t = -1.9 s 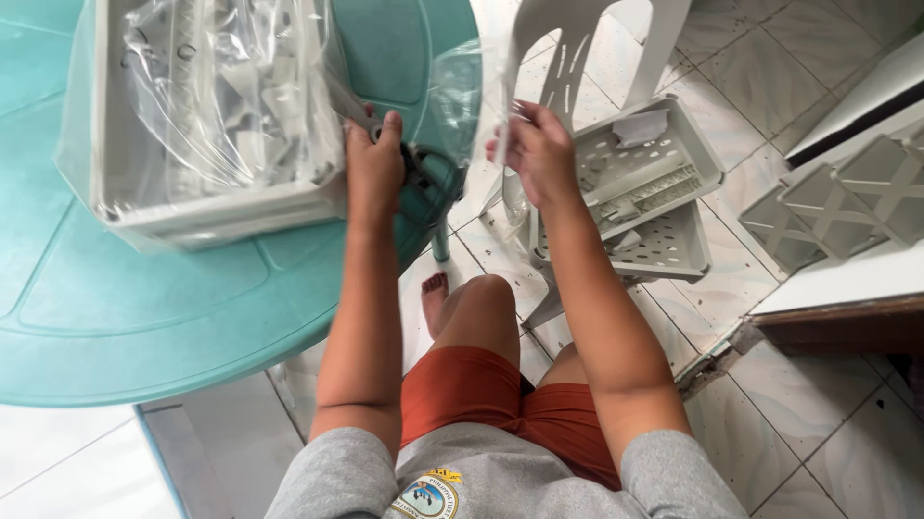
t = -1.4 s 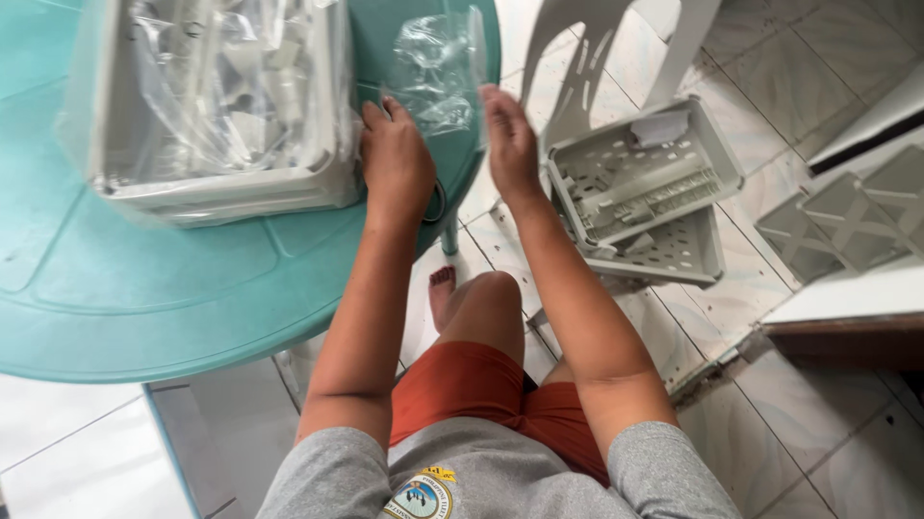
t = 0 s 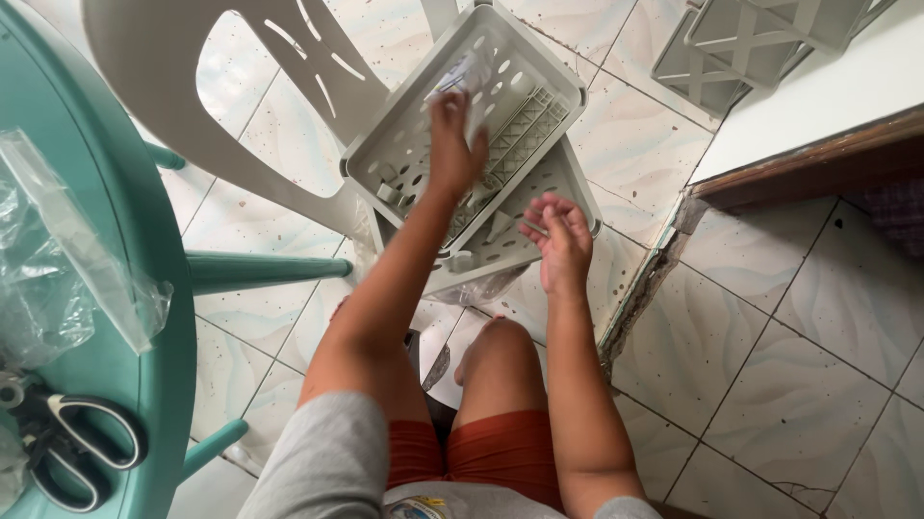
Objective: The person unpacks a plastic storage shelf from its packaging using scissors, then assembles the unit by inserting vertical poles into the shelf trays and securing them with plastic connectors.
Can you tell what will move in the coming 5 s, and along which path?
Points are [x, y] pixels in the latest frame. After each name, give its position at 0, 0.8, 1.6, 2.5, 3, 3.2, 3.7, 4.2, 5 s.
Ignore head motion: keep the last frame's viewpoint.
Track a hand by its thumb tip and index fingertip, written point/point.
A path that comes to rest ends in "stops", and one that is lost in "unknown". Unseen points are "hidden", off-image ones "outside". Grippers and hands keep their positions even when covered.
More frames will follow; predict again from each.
printed instruction leaflet: [459, 84] [421, 285] [388, 393] [349, 324] [303, 362] [287, 367] [112, 318] [24, 314] [12, 302]
left hand: [481, 132]/[465, 97] [380, 309]/[368, 272] [396, 351]/[394, 332] [283, 367]/[280, 369] [250, 398]/[246, 397] [193, 430]/[190, 432] outside [136, 415]/[70, 381] [182, 419]/[109, 392]
right hand: [551, 209]/[548, 201] [465, 305]/[469, 274] [446, 368]/[451, 317] [517, 326]/[517, 317] [393, 381]/[390, 341] [382, 333]/[368, 307] [203, 300]/[162, 266] [118, 249]/[69, 233] [121, 309]/[61, 249]

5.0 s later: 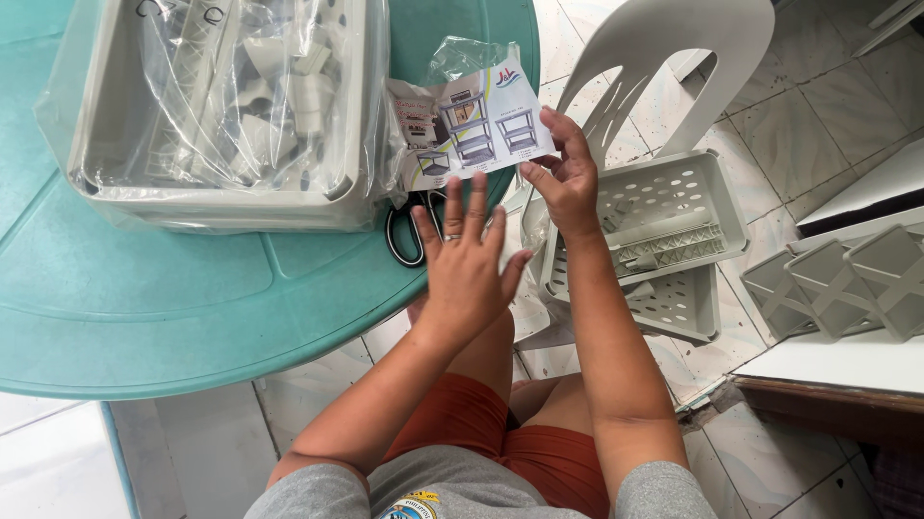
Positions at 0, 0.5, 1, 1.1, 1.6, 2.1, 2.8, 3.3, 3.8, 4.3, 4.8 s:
printed instruction leaflet: [471, 123] [474, 135] [474, 135] [474, 134] [488, 150] stops
perforated grey shelf tray: [650, 222] [650, 222] [650, 222] [650, 222] [650, 222] [664, 236] [706, 229] [713, 266] [708, 198] [683, 175] [673, 163]
grey plastic shelf pole: hidden hidden hidden hidden hidden hidden hidden hidden [725, 286] [725, 286] [753, 282]
grey ribbed shelf pole: hidden hidden hidden hidden hidden hidden hidden hidden hidden [647, 277] [627, 287]
left hand: [527, 252]/[497, 207] [536, 248]/[505, 185] [538, 252]/[498, 188] [539, 252]/[498, 190] [598, 288]/[599, 268] [596, 255]/[573, 248] [603, 264]/[608, 239] [600, 270]/[609, 258] [618, 236]/[608, 206] [609, 212]/[596, 180] [619, 200]/[602, 167]
right hand: [524, 168]/[542, 117] [547, 193]/[535, 157] [551, 199]/[544, 153] [552, 202]/[547, 156] [613, 242]/[622, 222] [645, 291]/[669, 269] [635, 283]/[640, 273] [656, 287]/[659, 288] [672, 270]/[678, 266] [649, 300]/[658, 270] [684, 294]/[690, 291]

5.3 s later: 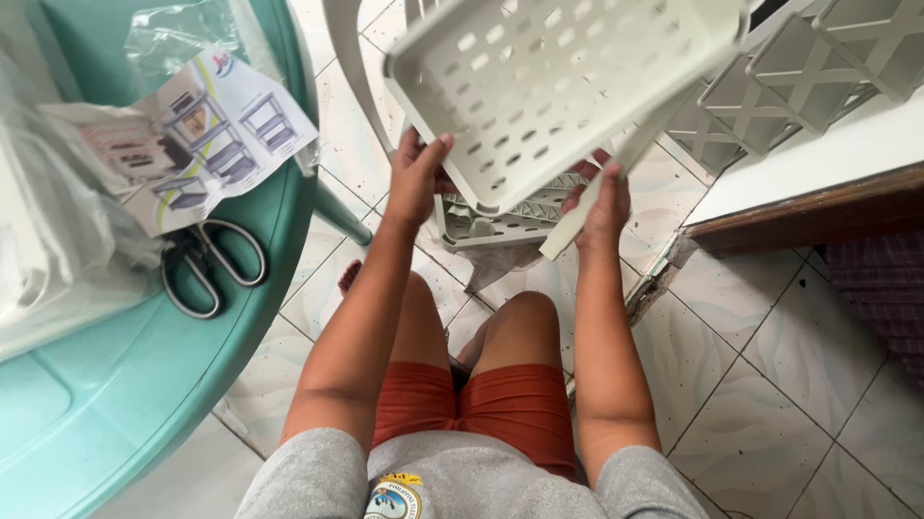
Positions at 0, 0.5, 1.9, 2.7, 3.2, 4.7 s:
perforated grey shelf tray: [556, 87] [595, 87] [643, 108] [693, 135] [697, 138] [683, 136]
grey plastic shelf pole: [614, 173] [521, 222] [603, 206] [684, 189] [707, 160] [687, 180]
left hand: [445, 138]/[438, 120] [476, 196]/[471, 172] [426, 186]/[428, 171] [479, 209]/[477, 206] [446, 182]/[452, 178] [451, 164]/[454, 151]
right hand: [611, 167]/[593, 156] [584, 178]/[579, 158] [626, 184]/[647, 164] [670, 203]/[695, 197] [674, 203]/[702, 196] [657, 208]/[691, 197]

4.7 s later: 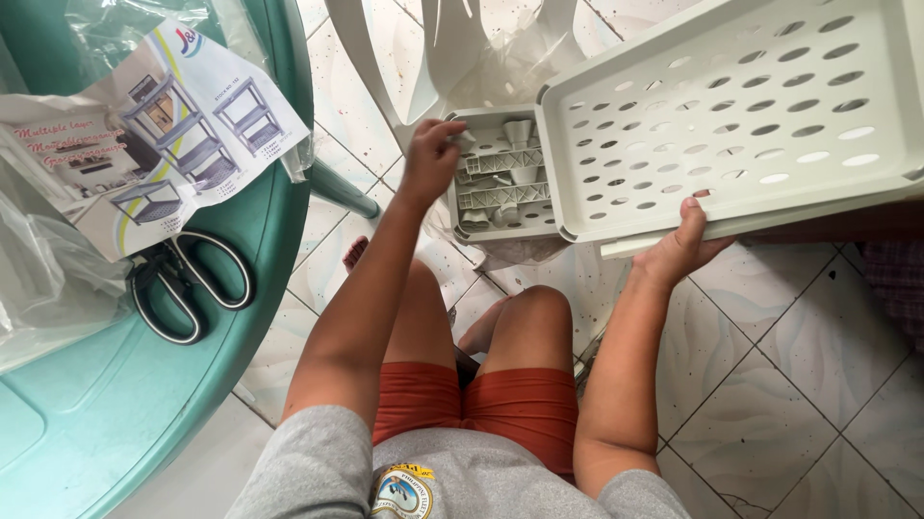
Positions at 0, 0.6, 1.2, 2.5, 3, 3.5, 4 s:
perforated grey shelf tray: [729, 123] [730, 127] [727, 129] [614, 150] [557, 151] [567, 166] [580, 208]
grey plastic shelf pole: [751, 225] [755, 224] [751, 231] [684, 203] [752, 220] [807, 198] [813, 168]
left hand: [459, 140]/[463, 126] [526, 192]/[518, 179] [459, 114]/[448, 120] [513, 239]/[494, 199] [397, 227]/[408, 169] [410, 242]/[426, 187] [438, 236]/[417, 172]
right hand: [689, 206]/[729, 193] [696, 209]/[731, 199] [695, 213]/[729, 201] [674, 192]/[655, 188] [724, 281]/[753, 249] [730, 224]/[784, 192] [724, 251]/[765, 177]

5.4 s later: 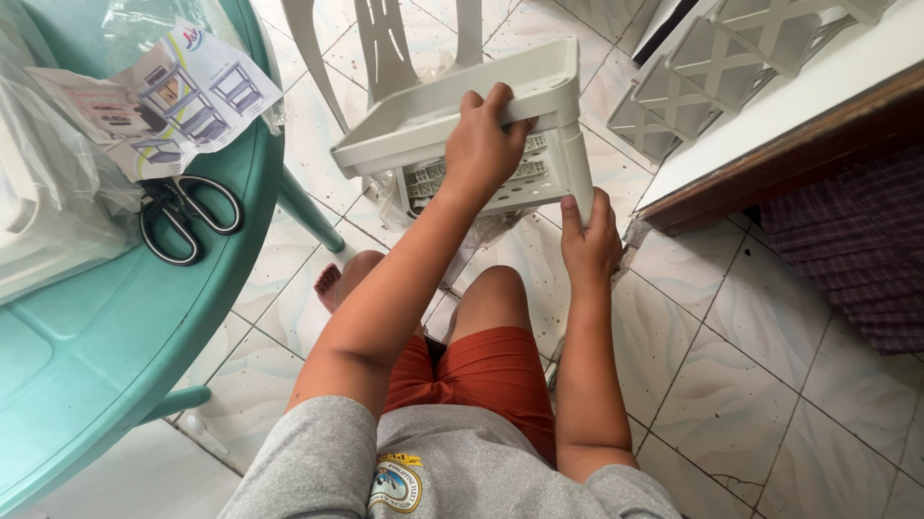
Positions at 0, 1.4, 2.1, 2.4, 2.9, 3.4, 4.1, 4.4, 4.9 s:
perforated grey shelf tray: [459, 115] [495, 131] [492, 135] [504, 100] [521, 65] [448, 65] [441, 58] [430, 28] outside
grey plastic shelf pole: [583, 195] [597, 210] [601, 210] [566, 211] [553, 199] [539, 160] [544, 166] [491, 143] [467, 144]
left hand: [526, 119]/[509, 94] [504, 139]/[511, 107] [528, 146]/[525, 124] [525, 114]/[503, 123] [513, 101]/[491, 93] [440, 40]/[424, 50] [458, 39]/[449, 53] outside/[397, 24] outside
right hand: [563, 196]/[587, 187] [569, 195]/[591, 188] [569, 198]/[589, 192] [538, 196]/[562, 188] [527, 196]/[542, 187] [723, 230]/[660, 190] [599, 205]/[604, 198] [556, 215]/[562, 214] [526, 227]/[528, 229]

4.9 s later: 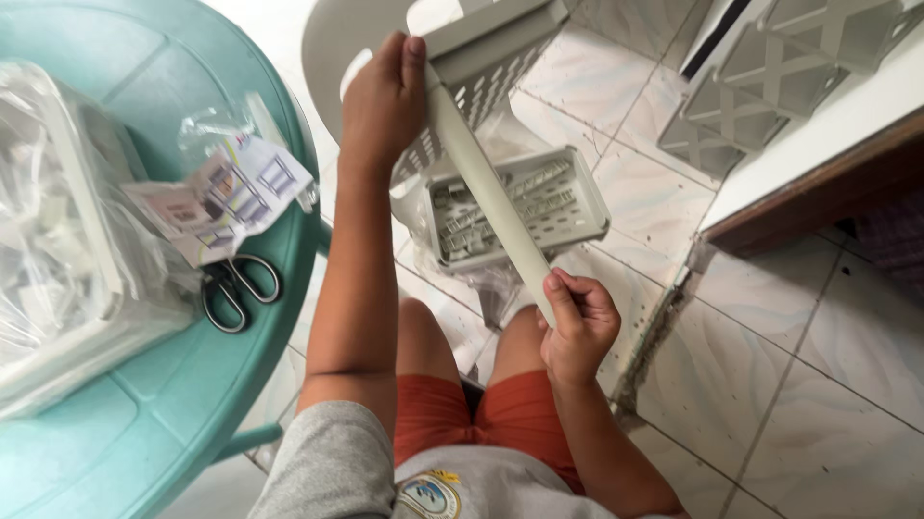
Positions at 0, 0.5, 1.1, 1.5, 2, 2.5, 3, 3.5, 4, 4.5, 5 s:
perforated grey shelf tray: [459, 79] [501, 68] [560, 89] [602, 104] [656, 124] [596, 120] hidden hidden hidden [547, 114] [509, 124]
grey plastic shelf pole: [494, 202] [532, 199] [637, 191] [614, 199] [652, 164] [630, 167] [673, 190] [715, 203] [752, 196] [632, 205] [590, 219]
small grey plastic connector: hidden hidden [474, 233] [510, 279] [536, 284] [534, 277] [516, 295] [521, 280] [527, 262] [534, 243] [530, 187]
left hand: [417, 42]/[412, 67] [523, 45]/[508, 53] [439, 183]/[477, 204] [468, 257]/[500, 265] [507, 278]/[514, 272] [506, 268]/[512, 262] [507, 275]/[512, 273] [486, 285]/[487, 276] [471, 281]/[478, 272] [508, 210]/[550, 186] [497, 127]/[538, 142]
right hand: [555, 278]/[558, 280] [537, 271]/[528, 248] [591, 241]/[599, 240] [577, 215]/[591, 213] [631, 150]/[635, 166] [622, 151]/[627, 181] [643, 186]/[656, 198] [662, 223]/[680, 227] [686, 232]/[696, 233] [603, 255]/[610, 256] [577, 248]/[581, 246]

